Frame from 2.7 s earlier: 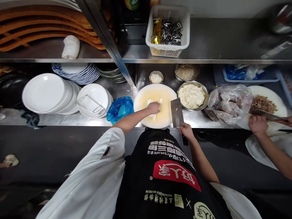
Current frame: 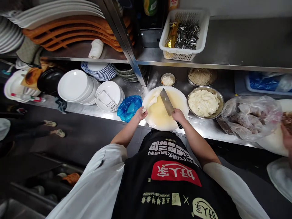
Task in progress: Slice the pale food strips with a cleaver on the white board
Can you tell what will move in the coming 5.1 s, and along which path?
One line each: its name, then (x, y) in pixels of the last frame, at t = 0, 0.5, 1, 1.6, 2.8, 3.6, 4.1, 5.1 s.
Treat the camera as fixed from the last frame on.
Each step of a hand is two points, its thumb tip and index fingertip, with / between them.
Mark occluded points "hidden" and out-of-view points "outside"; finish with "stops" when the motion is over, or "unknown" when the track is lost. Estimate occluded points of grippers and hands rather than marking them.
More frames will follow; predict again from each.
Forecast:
steel cleaver: (167, 102) (167, 107) (178, 113) (170, 107) (170, 107) (175, 106) stops
long pale food strip: (151, 102) (154, 99) (163, 99) (161, 109) (159, 107) (159, 104) (158, 106) (163, 93)
left hand: (147, 107)/(147, 108) (155, 108)/(151, 103) (166, 102)/(165, 102) (158, 116)/(159, 111) (157, 112)/(159, 107) (160, 117)/(161, 115) (157, 116)/(159, 116) (160, 98)/(161, 98)
right hand: (171, 113)/(172, 114) (171, 119)/(172, 120) (178, 127)/(180, 128) (180, 117)/(181, 119) (179, 115)/(180, 116) (182, 118)/(182, 118) stops

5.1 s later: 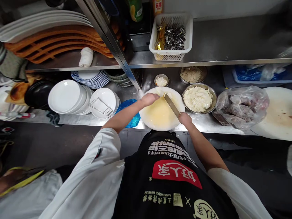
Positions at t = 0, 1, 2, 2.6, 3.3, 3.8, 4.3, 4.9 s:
steel cleaver: (172, 105) (162, 118) hidden (166, 100) (168, 99) (168, 96) (174, 104) (173, 112)
long pale food strip: (158, 94) (159, 103) (158, 108) (157, 111) (157, 110) (157, 110) (157, 107) (155, 83)
left hand: (156, 99)/(157, 99) (156, 123)/(157, 122) (153, 125)/(153, 127) (153, 126)/(154, 127) (153, 126)/(154, 126) (152, 126)/(154, 127) (150, 114)/(153, 113) (153, 78)/(156, 78)
right hand: (179, 116)/(179, 117) (171, 123)/(175, 125) unknown

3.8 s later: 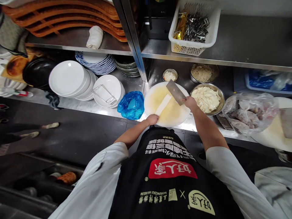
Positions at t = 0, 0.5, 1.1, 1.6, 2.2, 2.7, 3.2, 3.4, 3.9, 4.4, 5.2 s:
steel cleaver: (176, 92) (181, 101) (179, 109) (178, 110) (170, 96) (173, 99) (171, 106) (171, 105) (171, 113) (170, 121) (166, 115)
long pale food strip: (163, 105) (164, 102) (169, 75) (163, 98) (162, 102) (162, 101) (161, 102) (162, 103) (163, 102) stops
left hand: (156, 121)/(157, 121) (156, 107)/(159, 107) (168, 69)/(171, 70) (160, 113)/(163, 113) (159, 121)/(162, 118) stops
right hand: (183, 99)/(186, 100) (187, 112)/(187, 114) (184, 120)/(183, 122) (184, 122)/(183, 122) (177, 106)/(177, 106) (179, 111)/(179, 111) (179, 116)/(179, 117) (178, 118)/(178, 119) (178, 125)/(179, 126) (178, 132)/(178, 132) (177, 129)/(178, 129)

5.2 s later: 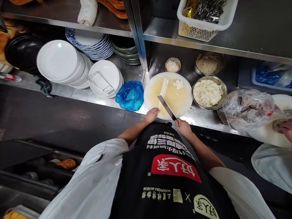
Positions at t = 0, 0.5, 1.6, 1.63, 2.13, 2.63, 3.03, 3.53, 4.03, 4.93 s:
steel cleaver: (167, 108) (167, 104) (173, 81) (174, 78) (182, 97) (174, 104) (168, 103) (218, 94) (196, 103) (170, 104)
long pale food strip: (163, 91) (163, 91) (164, 91) (164, 91) (163, 90) (161, 101) (167, 96) hidden hidden hidden
small clump of pale food: (178, 84) (178, 84) (178, 84) (178, 84) (178, 84) (178, 84) (178, 84) (178, 84) (179, 84) (160, 101)
left hand: (157, 113)/(160, 111) (158, 113)/(160, 111) (159, 110)/(161, 109) (159, 110)/(161, 108) (161, 90)/(162, 89) (164, 96)/(165, 96) (171, 100)/(170, 95) (188, 83)/(187, 77) (180, 85)/(179, 83) (159, 105)/(161, 105)
right hand: (177, 122)/(177, 122) (177, 114)/(178, 115) (182, 94)/(183, 96) (182, 93)/(183, 94) (190, 107)/(190, 111) (176, 115)/(178, 121) (170, 115)/(172, 119) (212, 110)/(211, 110) (198, 118)/(197, 120) (176, 113)/(176, 117)

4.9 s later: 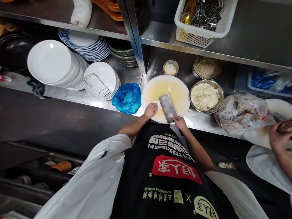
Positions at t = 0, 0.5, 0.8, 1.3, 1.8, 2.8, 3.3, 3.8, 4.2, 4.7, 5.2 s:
left hand: (157, 109)/(159, 109) (158, 105)/(159, 100) (159, 104)/(159, 102) (155, 105)/(156, 104) (155, 106)/(156, 106) stops
right hand: (173, 117)/(173, 121) (177, 115)/(177, 118) (177, 116)/(178, 119) (174, 116)/(175, 119) (178, 115)/(179, 117) (174, 117)/(174, 120) (178, 115)/(179, 118) (177, 116)/(178, 118) (175, 113)/(177, 116) (176, 114)/(177, 118) (176, 126)/(176, 124)

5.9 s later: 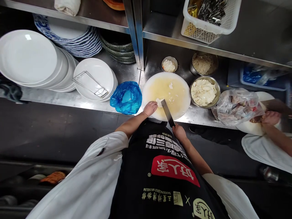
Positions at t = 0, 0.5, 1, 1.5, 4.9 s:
steel cleaver: (167, 112) (166, 111) (163, 109) (168, 108) (183, 113)
small clump of pale food: (159, 102) (158, 103) (156, 104) (156, 105) (122, 81)
left hand: (157, 107)/(158, 107) (156, 108)/(157, 107) (153, 110)/(155, 109) (154, 110)/(156, 108) (120, 79)/(119, 77)
right hand: (175, 127)/(175, 128) (171, 128)/(171, 129) (169, 124)/(170, 124) (175, 122)/(175, 123) (185, 127)/(185, 126)

